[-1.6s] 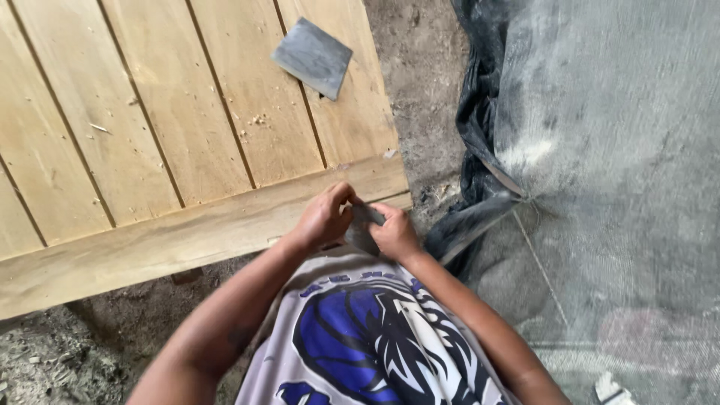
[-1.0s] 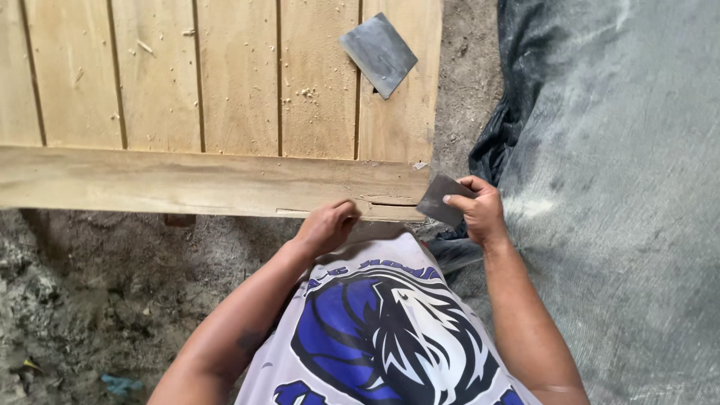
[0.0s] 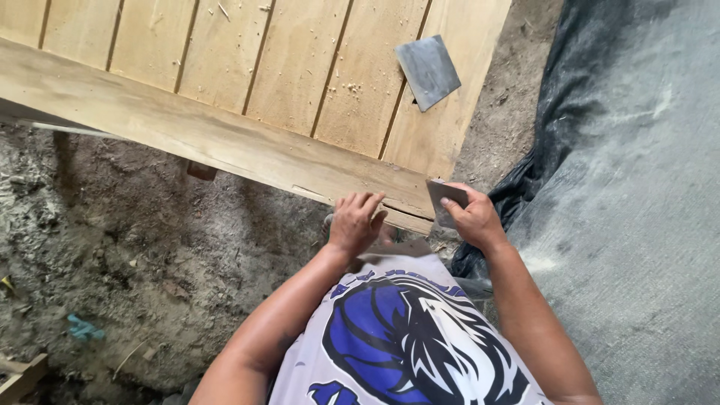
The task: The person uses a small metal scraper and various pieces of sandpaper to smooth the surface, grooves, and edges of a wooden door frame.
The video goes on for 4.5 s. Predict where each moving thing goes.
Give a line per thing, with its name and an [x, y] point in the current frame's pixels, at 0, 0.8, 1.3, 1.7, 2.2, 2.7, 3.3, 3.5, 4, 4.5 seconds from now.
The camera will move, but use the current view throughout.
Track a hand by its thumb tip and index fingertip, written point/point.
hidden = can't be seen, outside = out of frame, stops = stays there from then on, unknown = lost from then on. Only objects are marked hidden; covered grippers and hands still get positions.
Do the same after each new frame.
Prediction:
dark gray flat metal scraper: [448, 204] hidden hidden [451, 159] [380, 151] [215, 123] [211, 119] [206, 120] [208, 125] [214, 126]
left hand: [384, 213]/[380, 197] [291, 246]/[289, 247] [278, 199]/[281, 180] [386, 222]/[393, 190] [285, 192]/[263, 169] [194, 160]/[199, 152] [202, 147]/[212, 143] [198, 146]/[208, 140] [202, 155]/[215, 146] [208, 152]/[217, 145]
right hand: [444, 201]/[442, 190] [414, 177]/[409, 172] [386, 169]/[388, 155] [444, 159]/[441, 153] [381, 149]/[379, 150] [220, 138]/[221, 133] [217, 140]/[220, 139] [214, 140]/[214, 139] [218, 143]/[216, 141] [222, 144]/[219, 141]

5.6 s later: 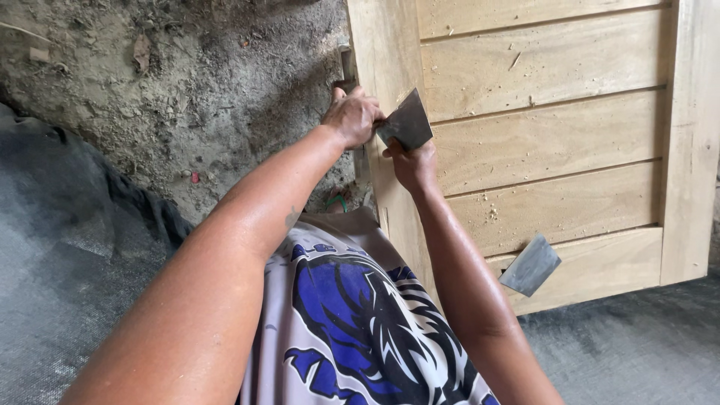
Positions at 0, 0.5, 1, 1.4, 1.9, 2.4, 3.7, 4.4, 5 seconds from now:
dark gray flat metal scraper: [405, 123] [406, 133] [407, 144] [408, 157] [418, 141] [412, 115] [411, 113] [429, 126] [413, 119]
left hand: [375, 119]/[383, 127] [375, 123]/[385, 136] [374, 138]/[384, 145] [380, 146]/[385, 158] [359, 138]/[367, 107] [349, 137]/[372, 111] [344, 139]/[371, 112] [367, 139]/[376, 113] [342, 132]/[378, 124]
right hand: [392, 139]/[391, 130] [395, 152]/[396, 150] [395, 163]/[395, 158] [395, 174]/[396, 171] [401, 154]/[402, 154] [394, 127]/[394, 129] [392, 123]/[391, 129] [411, 133]/[411, 128] [395, 133]/[392, 136]

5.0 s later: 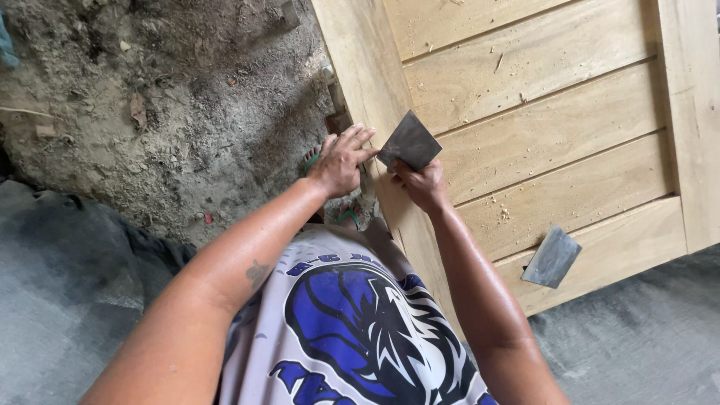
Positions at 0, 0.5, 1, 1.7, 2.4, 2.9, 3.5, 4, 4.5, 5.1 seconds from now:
dark gray flat metal scraper: [408, 144] [402, 144] [405, 153] [408, 182] [365, 193] [358, 186] [360, 186] [367, 179] [367, 192] [420, 180]
left hand: [343, 168]/[376, 153] [346, 173]/[375, 154] [351, 180]/[378, 158] [349, 178]/[377, 166] [367, 184]/[379, 176] [361, 179]/[364, 184] [360, 182]/[355, 189] [371, 169]/[363, 176] [372, 182]/[368, 188] [372, 160]/[377, 165]
right hand: [393, 161]/[392, 163] [393, 162]/[391, 157] [397, 174]/[393, 167] [401, 199]/[403, 196] [372, 204]/[380, 176] [369, 199]/[378, 172] [369, 200]/[378, 173] [373, 200]/[376, 177] [378, 213]/[382, 193] [405, 191]/[403, 186]

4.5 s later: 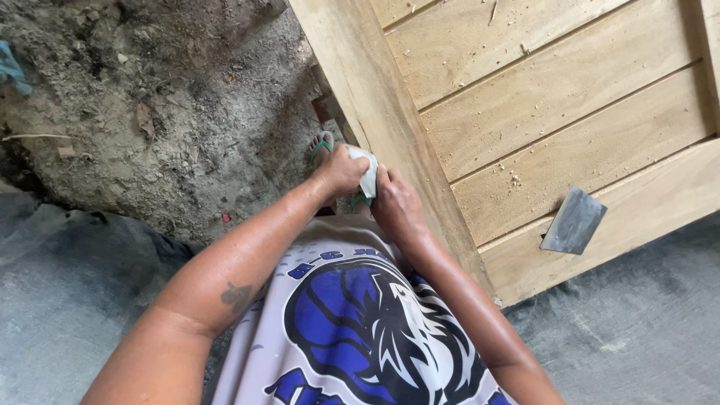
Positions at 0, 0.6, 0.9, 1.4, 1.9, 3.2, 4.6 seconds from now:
dark gray flat metal scraper: [362, 171] [415, 152] [391, 106] [381, 108] [386, 123] [426, 182] [422, 105]
left hand: [366, 160]/[363, 167] [362, 137]/[369, 141] [359, 108]/[372, 104] [361, 105]/[367, 107] [364, 112]/[371, 117] [375, 177]/[371, 140] [337, 131]/[349, 94]
right hand: [375, 192]/[378, 171] [401, 166]/[398, 160] [378, 133]/[380, 129] [376, 131]/[384, 136] [379, 141]/[386, 144] [411, 200]/[414, 197] [399, 123]/[397, 124]

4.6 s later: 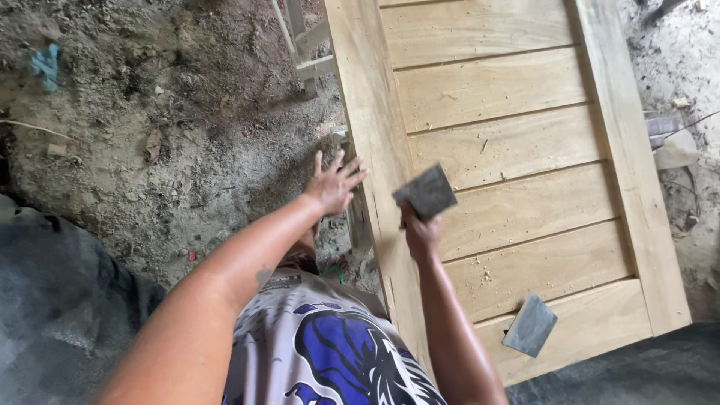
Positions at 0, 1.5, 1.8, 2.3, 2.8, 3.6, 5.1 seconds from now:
dark gray flat metal scraper: [425, 194] [397, 114] [399, 113] [386, 121] [390, 133] [388, 147] [357, 127]
left hand: [353, 196]/[369, 171] [363, 124]/[371, 125] [358, 121]/[372, 124] [371, 124]/[377, 124] [360, 134]/[371, 142] [364, 151]/[377, 124] [362, 137]/[357, 117]
right hand: [405, 202]/[402, 203] [380, 126]/[378, 133] [380, 124]/[378, 132] [377, 133]/[380, 143] [378, 147]/[381, 152] [379, 151]/[380, 152] [357, 154]/[360, 147]

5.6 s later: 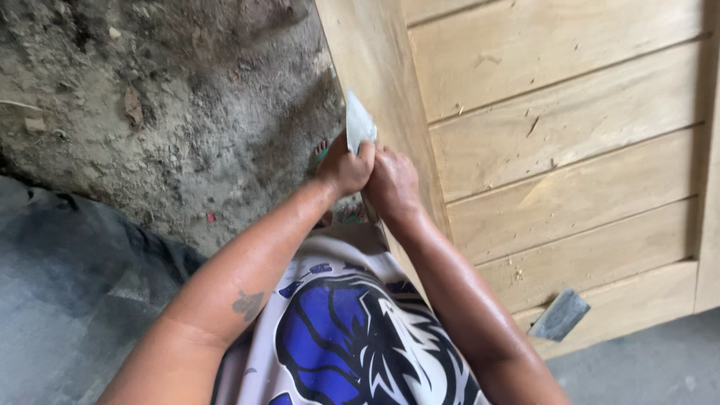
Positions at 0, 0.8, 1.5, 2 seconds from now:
dark gray flat metal scraper: [360, 125] [362, 130] [369, 145] [369, 155]
left hand: [368, 135]/[372, 128] [369, 146]/[374, 149] [376, 159]/[377, 156] [378, 172]/[378, 176]
right hand: [365, 165]/[366, 159] [366, 170]/[369, 164] [370, 186]/[371, 180] [374, 192]/[378, 186]

